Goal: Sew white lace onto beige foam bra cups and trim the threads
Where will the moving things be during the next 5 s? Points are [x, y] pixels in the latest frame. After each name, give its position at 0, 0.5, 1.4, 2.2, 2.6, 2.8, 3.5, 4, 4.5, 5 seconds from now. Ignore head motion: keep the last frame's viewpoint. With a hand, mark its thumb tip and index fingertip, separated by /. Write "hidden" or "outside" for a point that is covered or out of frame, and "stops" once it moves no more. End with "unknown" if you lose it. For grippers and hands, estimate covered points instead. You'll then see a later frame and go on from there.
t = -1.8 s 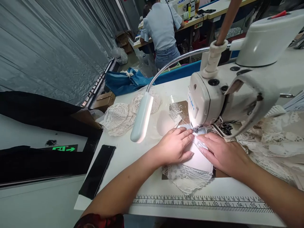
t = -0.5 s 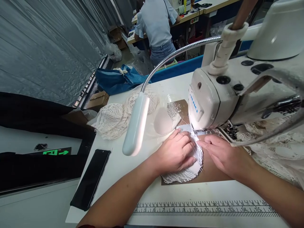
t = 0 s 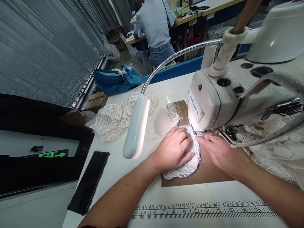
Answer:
beige foam bra cup with white lace: [184, 155] [184, 153] [182, 145] [178, 138] [178, 137] [178, 136] [179, 136] [179, 135] [179, 134] [178, 132]
left hand: [195, 154]/[193, 141] [195, 157]/[199, 146] [192, 148]/[197, 139] [195, 158]/[196, 144] [191, 153]/[196, 144] [192, 158]/[193, 147] [188, 147]/[181, 155] [194, 154]/[196, 145] [192, 153]/[196, 142] [196, 153]/[195, 138]
right hand: [209, 144]/[195, 138] [207, 146]/[195, 139] [208, 147]/[196, 139] [209, 145]/[196, 139] [209, 147]/[194, 142] [209, 150]/[196, 145] [208, 155]/[196, 152] [210, 157]/[196, 156] [212, 149]/[197, 142] [211, 149]/[198, 142]

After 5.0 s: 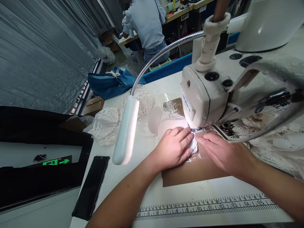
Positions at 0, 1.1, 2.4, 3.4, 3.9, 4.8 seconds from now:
left hand: [195, 151]/[194, 135] [193, 148]/[187, 151] [193, 156]/[195, 154] [192, 147]/[196, 140] [194, 147]/[194, 139] [191, 144]/[195, 137]
right hand: [210, 145]/[197, 139] [208, 151]/[198, 150] [202, 164]/[193, 159] [210, 157]/[199, 158] [209, 153]/[199, 154] [212, 142]/[199, 138]

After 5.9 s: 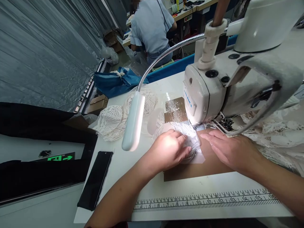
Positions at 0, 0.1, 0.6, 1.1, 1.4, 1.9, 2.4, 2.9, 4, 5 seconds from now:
beige foam bra cup with white lace: [180, 138] [180, 138] [180, 139] [179, 137] [178, 135] [176, 131] [175, 130] [174, 128] [161, 125] [192, 164]
dark metal thread snips: hidden hidden hidden hidden hidden hidden hidden hidden [243, 157] [275, 176]
left hand: [192, 149]/[188, 143] [194, 149]/[192, 142] [194, 148]/[194, 140] [194, 146]/[195, 138] [196, 146]/[196, 139] [191, 142]/[193, 133] [185, 140]/[192, 133] [186, 141]/[192, 135] [177, 133]/[180, 129] [190, 151]/[187, 129]
right hand: [215, 141]/[202, 135] [214, 145]/[202, 142] [213, 155]/[204, 156] [212, 153]/[204, 154] [212, 150]/[204, 151] [210, 143]/[199, 139] [212, 141]/[200, 136] [210, 147]/[198, 141] [243, 164]/[230, 153] [267, 175]/[248, 157]

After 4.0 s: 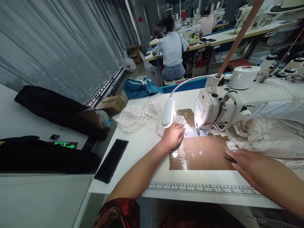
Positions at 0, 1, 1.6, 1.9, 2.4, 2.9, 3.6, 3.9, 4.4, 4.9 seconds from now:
beige foam bra cup with white lace: [172, 125] [194, 157] [190, 156] [192, 151] [191, 148] [189, 146] [186, 143] [185, 138] [183, 135] [182, 132]
dark metal thread snips: [234, 159] [253, 170] [214, 148] [225, 148] [206, 153] [205, 151] [208, 155] [205, 151] [207, 155] [205, 150]
left hand: [184, 134]/[186, 132] [194, 146]/[192, 131] [189, 138]/[184, 143] [189, 137]/[188, 132] [197, 147]/[199, 141] [196, 143]/[198, 137] [199, 148]/[199, 139] [195, 143]/[197, 135] [193, 144]/[198, 141] [190, 140]/[196, 137]
right hand: [233, 163]/[224, 156] [247, 169]/[235, 156] [207, 151]/[210, 157] [215, 148]/[223, 156] [211, 150]/[201, 145] [212, 150]/[201, 143] [215, 154]/[202, 146] [213, 150]/[201, 141] [216, 153]/[200, 144] [213, 147]/[199, 139]

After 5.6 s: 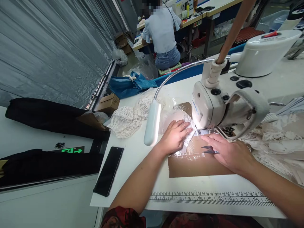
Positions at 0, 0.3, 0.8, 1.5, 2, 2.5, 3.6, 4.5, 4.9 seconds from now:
beige foam bra cup with white lace: [178, 129] [178, 132] [182, 157] [186, 163] [191, 167] [193, 168] [202, 175] [204, 181] [208, 180]
dark metal thread snips: [210, 150] [212, 148] [215, 147] [217, 152] [219, 152] [221, 152] [218, 150] [213, 152] [216, 152]
left hand: [185, 137]/[193, 131] [190, 141]/[188, 129] [195, 178]/[193, 157] [189, 145]/[193, 138] [189, 144]/[194, 139] [189, 161]/[192, 139] [205, 158]/[206, 154] [211, 164]/[203, 165] [198, 163]/[197, 156]
right hand: [213, 147]/[201, 136] [215, 146]/[202, 137] [220, 147]/[204, 139] [207, 154]/[200, 141] [208, 152]/[208, 157] [209, 151]/[211, 158] [214, 154]/[204, 146] [208, 155]/[204, 155] [206, 155]/[205, 155]

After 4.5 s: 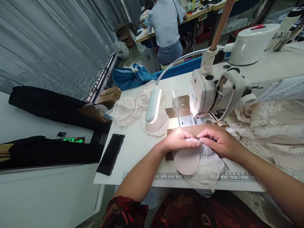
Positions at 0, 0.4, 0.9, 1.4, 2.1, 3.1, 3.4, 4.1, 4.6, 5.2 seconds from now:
beige foam bra cup with white lace: [196, 161] [199, 160] [196, 158] [200, 161] [203, 168] [191, 150] [189, 149] [189, 146] [186, 141] [182, 137]
dark metal thread snips: [205, 137] [208, 138] [207, 136] [210, 142] [203, 144] [202, 137] [203, 137] [201, 134] [202, 139] [201, 139]
left hand: [203, 146]/[196, 149] [191, 146]/[192, 141] [186, 139]/[188, 130] [194, 154]/[190, 148] [201, 149]/[199, 147] [190, 128]/[192, 126] [189, 128]/[193, 125] [196, 135]/[198, 127] [193, 134]/[196, 129] [188, 130]/[192, 124]
right hand: [200, 139]/[198, 140] [199, 140]/[199, 141] [198, 142]/[198, 138] [201, 146]/[200, 147] [199, 147]/[196, 145] [207, 136]/[196, 129] [207, 135]/[197, 129] [208, 133]/[196, 125] [209, 137]/[198, 131] [208, 137]/[195, 129]

